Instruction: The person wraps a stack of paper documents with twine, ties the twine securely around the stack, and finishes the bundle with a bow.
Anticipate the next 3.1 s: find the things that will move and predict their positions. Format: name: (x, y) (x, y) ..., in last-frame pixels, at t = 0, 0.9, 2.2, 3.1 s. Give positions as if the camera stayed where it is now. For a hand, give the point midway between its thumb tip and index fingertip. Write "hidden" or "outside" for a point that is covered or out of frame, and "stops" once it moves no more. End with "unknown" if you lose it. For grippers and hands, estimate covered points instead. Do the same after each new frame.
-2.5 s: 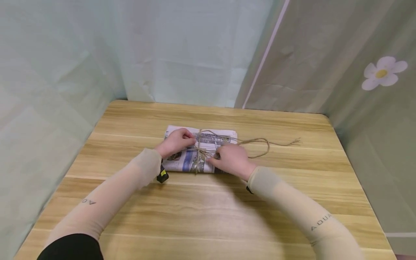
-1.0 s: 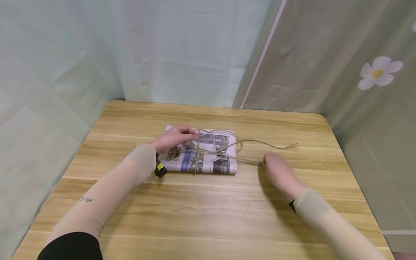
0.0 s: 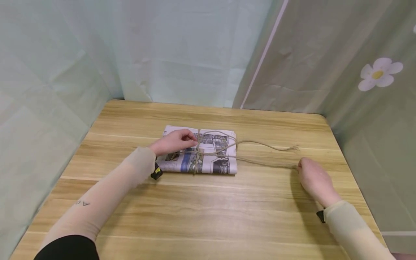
brown jute twine: (198, 153) (201, 152) (215, 152) (197, 152)
left hand: (190, 144) (196, 143) (211, 165) (192, 179)
right hand: (292, 170) (237, 159) (242, 182) (216, 142)

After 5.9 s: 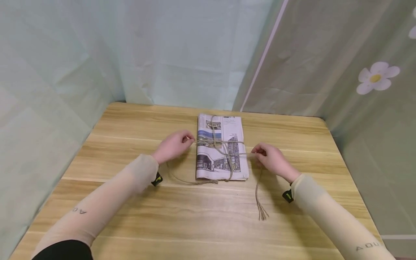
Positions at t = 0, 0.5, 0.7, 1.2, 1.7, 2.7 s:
left hand: (186, 141) (178, 136) (178, 138) (175, 137) (179, 148) (194, 141)
right hand: (248, 154) (257, 140) (258, 139) (258, 144) (251, 149) (236, 150)

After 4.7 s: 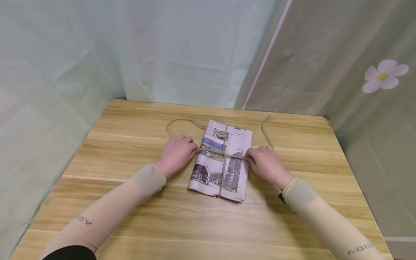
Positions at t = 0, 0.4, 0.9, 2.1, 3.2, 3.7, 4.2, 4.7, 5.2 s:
left hand: (191, 150) (190, 151) (189, 151) (143, 141) (145, 149) (146, 149) (151, 147) (176, 159) (187, 146)
right hand: (239, 159) (241, 161) (242, 162) (275, 159) (280, 152) (279, 159) (278, 156) (256, 160) (249, 148)

